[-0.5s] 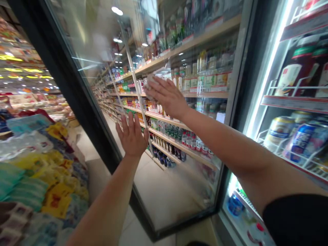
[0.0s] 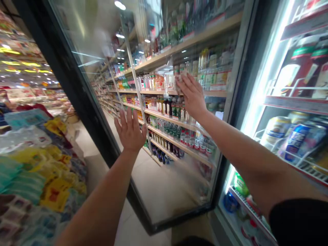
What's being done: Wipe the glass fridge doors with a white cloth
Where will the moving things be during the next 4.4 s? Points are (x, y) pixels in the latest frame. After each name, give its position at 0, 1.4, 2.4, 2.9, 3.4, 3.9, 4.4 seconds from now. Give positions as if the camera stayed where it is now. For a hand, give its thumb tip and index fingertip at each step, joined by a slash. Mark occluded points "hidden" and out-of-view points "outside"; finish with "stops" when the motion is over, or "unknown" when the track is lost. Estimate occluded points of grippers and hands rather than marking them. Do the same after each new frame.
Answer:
white cloth: (183, 83) (186, 117) (192, 124) (201, 111) (201, 107) (187, 113) (175, 129)
right hand: (185, 96)/(174, 83) (192, 122)/(181, 115) (197, 129)/(185, 124) (202, 121)/(195, 110) (201, 117)/(197, 104) (190, 123)/(182, 113) (181, 133)/(169, 128)

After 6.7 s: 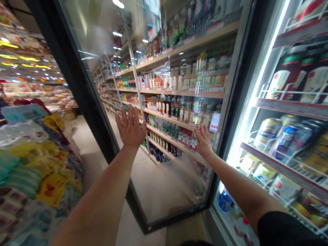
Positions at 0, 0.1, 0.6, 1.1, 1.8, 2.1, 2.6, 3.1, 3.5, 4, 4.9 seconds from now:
white cloth: (200, 133) (204, 121) (217, 110) (208, 98) (157, 118) (150, 115) (148, 124) (150, 131) (144, 146) (138, 159) (140, 115)
left hand: (146, 122)/(136, 108) (146, 122)/(136, 107) (145, 122)/(135, 108) (145, 122)/(136, 108) (146, 123)/(136, 108) (146, 124)/(136, 109) (148, 128)/(146, 119) (159, 137)/(158, 130) (152, 152)/(151, 141) (146, 161)/(143, 151) (149, 124)/(147, 108)
right hand: (198, 136)/(195, 126) (202, 128)/(200, 116) (213, 116)/(217, 105) (205, 105)/(206, 91) (162, 126)/(149, 120) (154, 123)/(147, 111) (176, 121)/(174, 108) (178, 123)/(177, 111) stops

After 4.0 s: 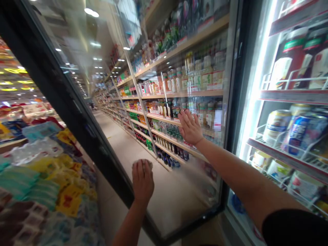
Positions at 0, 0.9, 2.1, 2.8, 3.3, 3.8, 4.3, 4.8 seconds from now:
white cloth: (142, 167) (139, 125) (135, 85) (157, 129) (149, 135) (143, 143) (140, 146) (135, 141)
left hand: (151, 168)/(147, 159) (149, 132)/(144, 117) (149, 97)/(144, 80) (156, 136)/(166, 127) (149, 144)/(158, 134) (145, 152)/(152, 142) (143, 154)/(148, 143) (143, 149)/(145, 137)

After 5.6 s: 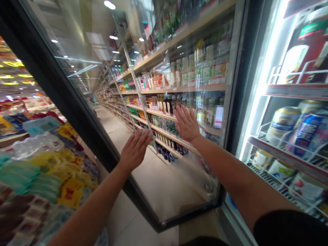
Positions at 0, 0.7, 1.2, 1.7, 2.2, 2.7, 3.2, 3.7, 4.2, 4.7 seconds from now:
white cloth: (144, 137) (131, 98) (153, 109) (163, 117) (163, 115) (158, 88) (152, 77) (150, 72) (170, 85) (189, 82)
left hand: (144, 145)/(152, 135) (144, 111)/(138, 93) (157, 120)/(158, 104) (166, 129)/(161, 110) (145, 126)/(136, 111) stops
right hand: (176, 123)/(173, 110) (176, 123)/(173, 110) (176, 123)/(173, 111) (163, 130)/(160, 114) (165, 125)/(157, 111) (156, 105)/(151, 87) (146, 86)/(146, 69) (146, 84)/(148, 62) (163, 92)/(171, 74) (181, 86)/(195, 71)

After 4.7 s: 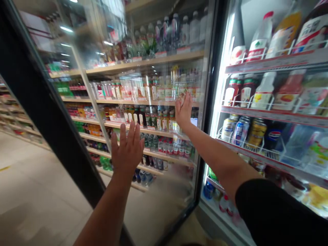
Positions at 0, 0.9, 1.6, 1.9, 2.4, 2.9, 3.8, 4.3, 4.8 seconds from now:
white cloth: (183, 101) (200, 112) (193, 100) (184, 90) (185, 122) (194, 135) (163, 118) (161, 99) (184, 105)
right hand: (178, 104)/(187, 94) (198, 112)/(204, 107) (188, 100)/(194, 91) (179, 95)/(183, 83) (181, 126)/(187, 114) (188, 134)/(195, 123) (165, 126)/(157, 112) (161, 112)/(154, 97) (180, 113)/(180, 99)

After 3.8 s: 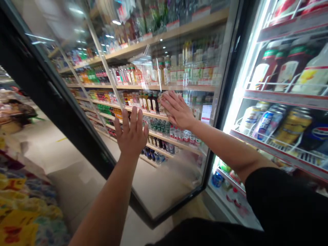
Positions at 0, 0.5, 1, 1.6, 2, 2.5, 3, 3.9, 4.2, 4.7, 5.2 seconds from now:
white cloth: (166, 103) (162, 79) (192, 88) (197, 107) (184, 92) (132, 65) (115, 55) (197, 79) (188, 95) (184, 110) (199, 112)
right hand: (168, 111)/(160, 95) (163, 95)/(155, 77) (187, 97)/(188, 80) (194, 114)/(193, 101) (182, 99)/(181, 80) (140, 82)/(126, 66) (124, 74)/(118, 64) (192, 86)/(197, 67) (185, 105)/(181, 90) (180, 123)/(174, 111) (193, 118)/(195, 105)

